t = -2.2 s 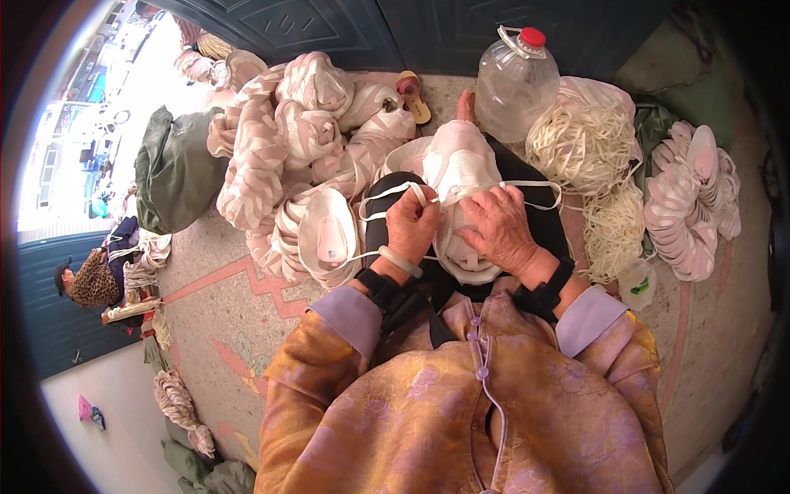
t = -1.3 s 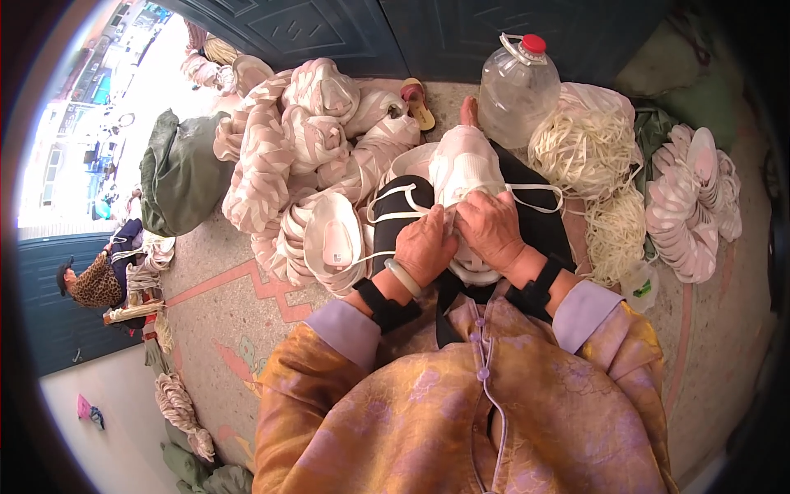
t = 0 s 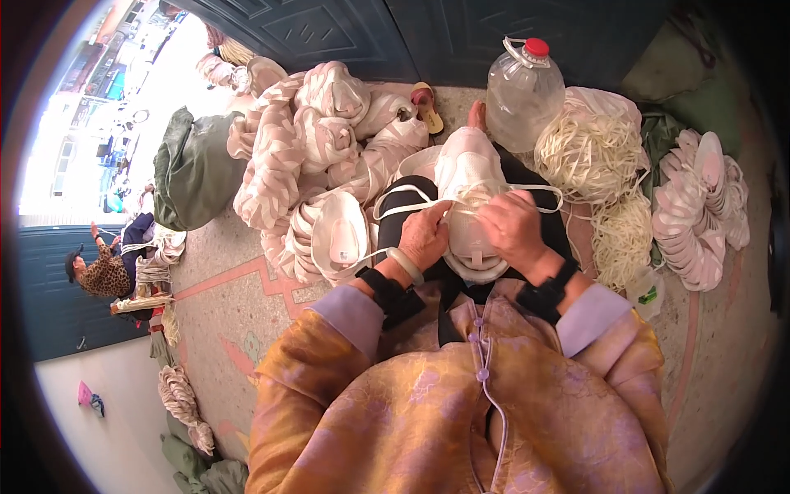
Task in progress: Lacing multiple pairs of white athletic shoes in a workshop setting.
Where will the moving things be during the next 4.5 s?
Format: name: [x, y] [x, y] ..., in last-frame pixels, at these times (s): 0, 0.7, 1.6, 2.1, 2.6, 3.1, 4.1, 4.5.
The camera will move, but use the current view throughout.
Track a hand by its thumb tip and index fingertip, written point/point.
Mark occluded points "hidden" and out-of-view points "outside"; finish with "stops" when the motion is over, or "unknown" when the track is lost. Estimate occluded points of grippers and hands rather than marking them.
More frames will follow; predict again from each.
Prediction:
left hand: [445, 222]/[449, 202] [442, 215]/[436, 197] [446, 212]/[453, 209] [476, 213]/[477, 207] [480, 221]/[477, 218] [481, 220]/[481, 214] [336, 250]/[330, 246] [449, 230]/[444, 224]
right hand: [484, 220]/[488, 220] [596, 259]/[600, 251] [562, 223]/[565, 231] [494, 237]/[514, 198] [496, 225]/[503, 209] [499, 223]/[495, 213] [506, 229]/[501, 207] [502, 232]/[513, 204]

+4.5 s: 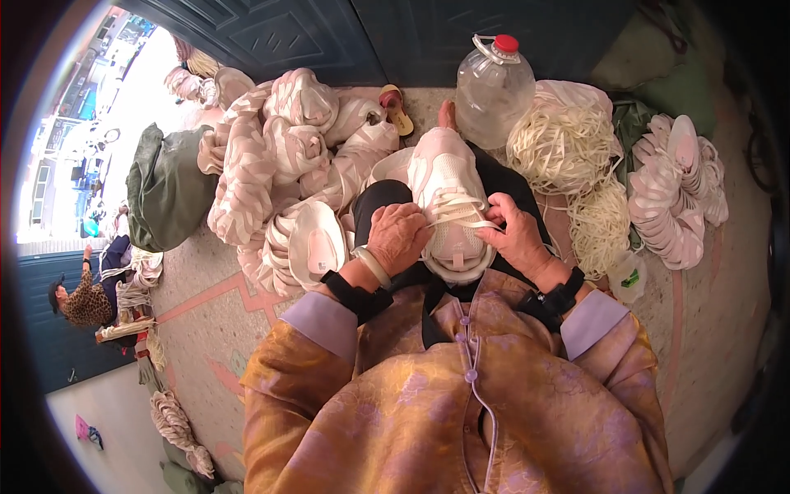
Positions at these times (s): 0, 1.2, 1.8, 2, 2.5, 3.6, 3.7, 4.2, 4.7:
flat white shoelace: [454, 211] [461, 201] [467, 205] [468, 205] [463, 208] [436, 208] [448, 206] [455, 205] [454, 199]
left hand: [426, 233]/[421, 227] [422, 224]/[422, 214] [492, 234]/[502, 224] [493, 229]/[506, 216] [405, 193]/[418, 177] [165, 226]/[167, 224] [203, 206]/[208, 201] [436, 226]/[436, 222] [442, 235]/[438, 227]
right hand: [480, 230]/[489, 201] [543, 139]/[524, 132] [693, 190]/[685, 177] [685, 202]/[678, 189] [692, 210]/[686, 195] [679, 221]/[678, 209] [663, 221]/[661, 209] [504, 207]/[501, 209] [468, 233]/[464, 220]

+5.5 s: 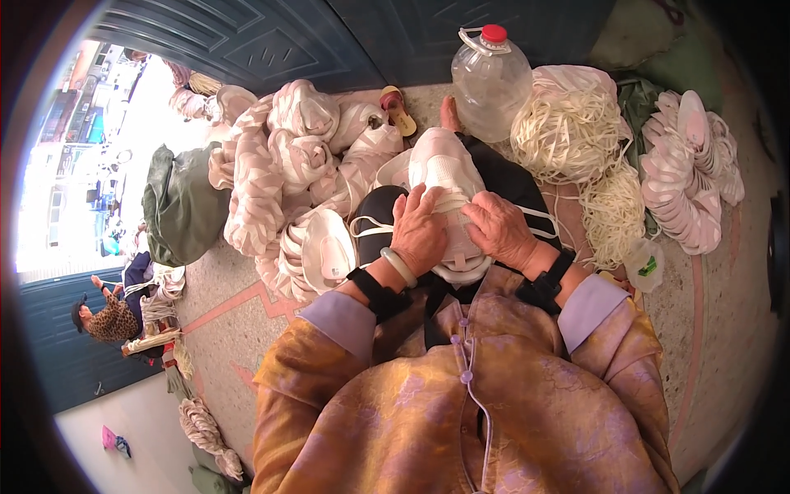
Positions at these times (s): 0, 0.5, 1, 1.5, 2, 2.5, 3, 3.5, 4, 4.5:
flat white shoelace: [453, 203] [458, 202] [455, 200] [453, 200] [471, 204] [452, 212] [467, 209] [460, 210] [457, 208] [460, 203]
left hand: [442, 232]/[442, 224] [448, 228]/[451, 222] [444, 223]/[446, 216] [445, 222]/[448, 216] [439, 227]/[440, 218] [423, 232]/[417, 224] [439, 230]/[439, 218] [434, 236]/[426, 224] [436, 235]/[431, 220] [483, 230]/[481, 223]
right hand: [472, 225]/[470, 211] [476, 220]/[472, 208] [471, 222]/[465, 209] [467, 215]/[466, 216] [583, 226]/[582, 225] [494, 221]/[489, 212] [594, 238]/[596, 239] [548, 151]/[542, 130] [483, 207]/[481, 200] [502, 209]/[504, 209]

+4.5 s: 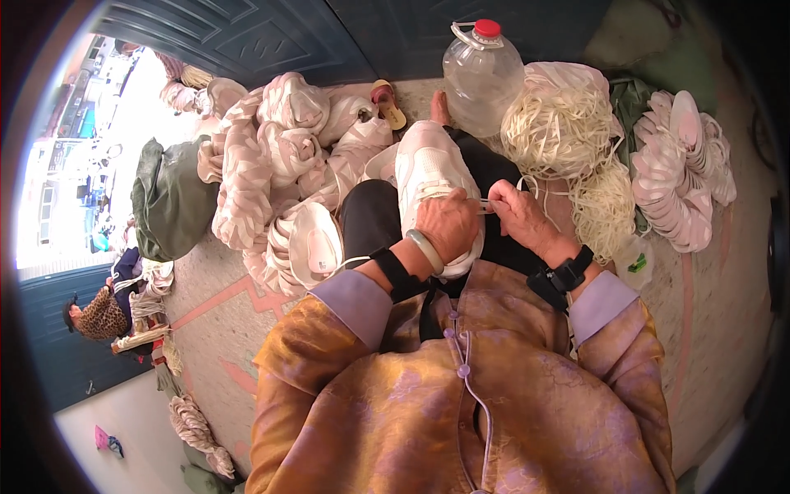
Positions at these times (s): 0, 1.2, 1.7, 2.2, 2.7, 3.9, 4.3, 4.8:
flat white shoelace: [449, 195] [440, 196] [430, 195] [426, 194] [428, 193] [443, 198] stops
left hand: [473, 223]/[470, 215] [371, 96]/[392, 116] [354, 101]/[378, 119] [340, 106]/[365, 115] [348, 99]/[371, 107] [428, 215]/[430, 210] [432, 221]/[431, 213] [416, 216]/[415, 211]
right hand: [492, 201]/[494, 202] [465, 204]/[463, 202] [458, 207]/[454, 203] [454, 208]/[452, 202] [446, 209]/[448, 206] [454, 212]/[449, 195] [451, 215]/[450, 210] [462, 200]/[466, 159]

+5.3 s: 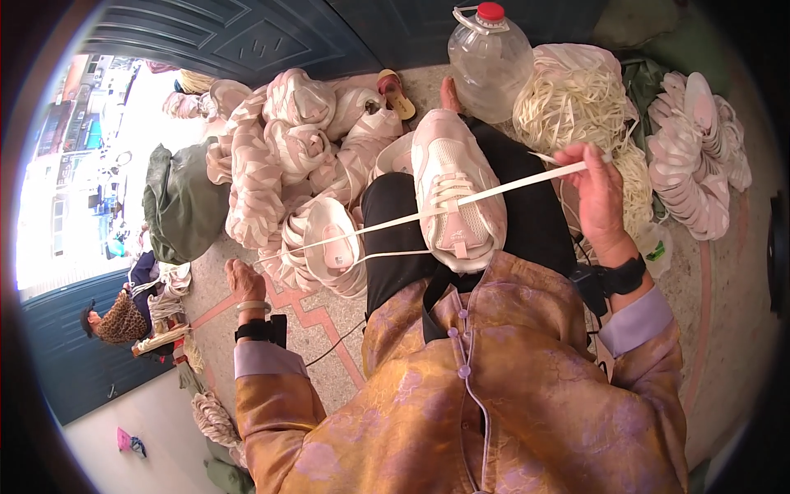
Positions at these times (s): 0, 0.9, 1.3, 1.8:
left hand: [252, 262]/[249, 260] [423, 227]/[424, 222] [395, 227]/[397, 225] [345, 235]/[350, 233]
right hand: [592, 146]/[567, 151] [519, 214]/[518, 211] [531, 205]/[531, 209] [594, 213]/[590, 210]

